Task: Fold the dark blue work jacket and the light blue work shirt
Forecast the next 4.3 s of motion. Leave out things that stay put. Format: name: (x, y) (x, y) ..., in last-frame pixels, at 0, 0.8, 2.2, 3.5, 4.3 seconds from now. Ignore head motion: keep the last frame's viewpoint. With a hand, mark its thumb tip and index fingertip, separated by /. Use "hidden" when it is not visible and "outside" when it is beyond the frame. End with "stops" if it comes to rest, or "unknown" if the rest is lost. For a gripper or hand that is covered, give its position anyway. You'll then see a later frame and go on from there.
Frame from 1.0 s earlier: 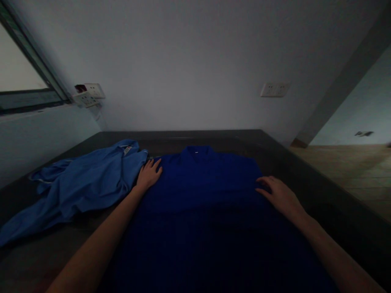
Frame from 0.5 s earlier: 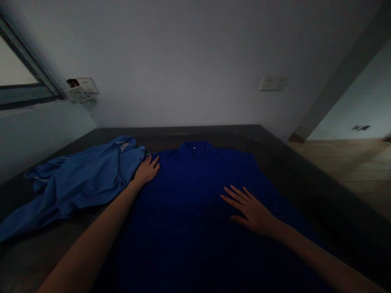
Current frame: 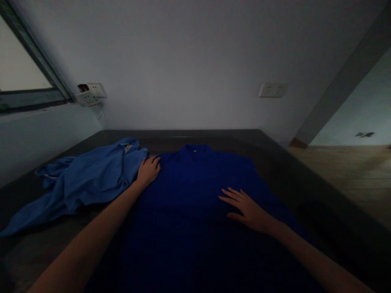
dark blue work jacket: (200, 213) (200, 213) (197, 199) (200, 208) (200, 208)
left hand: (160, 165)/(161, 158) (177, 164)/(177, 158) (168, 152)/(168, 151) (182, 151)/(182, 146) (156, 186)/(159, 176)
right hand: (227, 215)/(219, 197) (211, 170)/(215, 161) (225, 151)/(224, 148) (207, 152)/(207, 150) (215, 195)/(213, 181)

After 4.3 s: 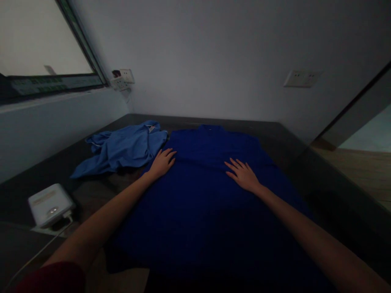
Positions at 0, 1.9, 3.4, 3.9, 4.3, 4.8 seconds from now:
dark blue work jacket: (209, 195) (203, 174) (250, 182) (256, 192) (258, 192) (245, 189)
left hand: (175, 160)/(177, 153) (144, 224)/(147, 220) (358, 285)/(348, 261) unknown
right hand: (226, 173)/(225, 163) (164, 146)/(166, 143) (256, 136)/(251, 124) (266, 154)/(264, 146) (266, 165)/(263, 158) (259, 167)/(258, 159)

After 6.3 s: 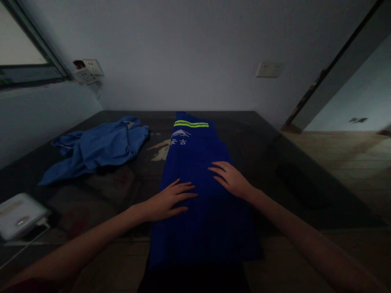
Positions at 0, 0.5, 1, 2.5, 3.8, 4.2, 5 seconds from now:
dark blue work jacket: (199, 186) (199, 186) (199, 186) (199, 186) (199, 186) (199, 186) (204, 174)
left hand: (186, 209)/(198, 196) (172, 238)/(191, 221) (171, 265)/(194, 234) (187, 164)/(190, 153) (190, 139)/(190, 134) (187, 136)/(185, 130) (187, 136)/(185, 130)
right hand: (215, 177)/(208, 169) (221, 201)/(211, 189) (223, 254)/(207, 219) (203, 166)/(204, 154) (203, 139)/(202, 135) (188, 122)/(185, 121) (176, 125)/(178, 126)

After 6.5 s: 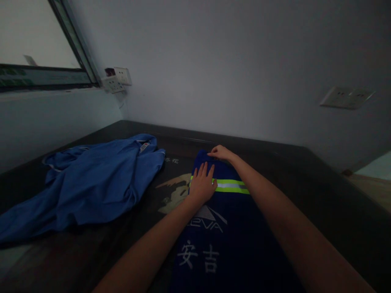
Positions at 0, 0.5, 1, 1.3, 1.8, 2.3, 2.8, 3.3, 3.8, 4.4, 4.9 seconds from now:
dark blue work jacket: (229, 238) (228, 238) (228, 238) (228, 238) (228, 238) (222, 244) stops
right hand: (206, 155)/(211, 158) (204, 155)/(209, 158) (205, 156)/(206, 154) (205, 154)/(207, 152) (209, 158)/(207, 155) (197, 158)/(194, 153) (216, 141)/(210, 140) (206, 166)/(202, 160) (225, 171)/(215, 162) (254, 266)/(244, 234) (246, 225)/(240, 204)

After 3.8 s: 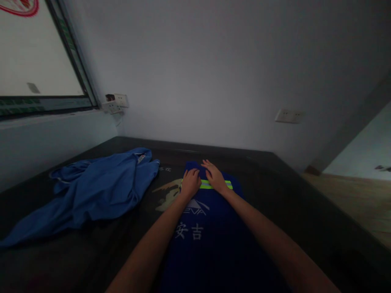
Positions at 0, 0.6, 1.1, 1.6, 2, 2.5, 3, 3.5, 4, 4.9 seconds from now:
dark blue work jacket: (209, 234) (209, 234) (209, 234) (209, 234) (209, 234) (209, 234) (209, 234) (209, 234) (209, 234) (225, 285)
left hand: (199, 178)/(200, 172) (206, 228)/(209, 212) (207, 204)/(210, 193) (206, 189)/(208, 181) (207, 226)/(217, 213) (203, 292)/(224, 275) outside outside outside unknown
right hand: (207, 172)/(200, 166) (228, 234)/(222, 215) (224, 210)/(220, 196) (221, 195)/(218, 184) (228, 226)/(220, 209) (246, 280)/(231, 254) outside outside outside unknown

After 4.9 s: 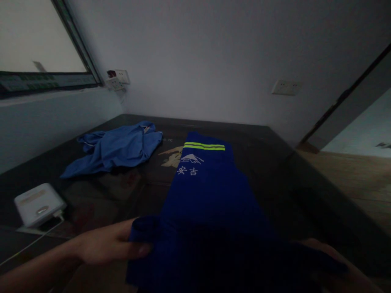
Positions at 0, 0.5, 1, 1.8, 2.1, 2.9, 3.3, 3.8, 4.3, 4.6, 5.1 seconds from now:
dark blue work jacket: (213, 212) (217, 199) (221, 186) (208, 191) (207, 190) (207, 192) (209, 191) (207, 192) (207, 192) (207, 191) (206, 195)

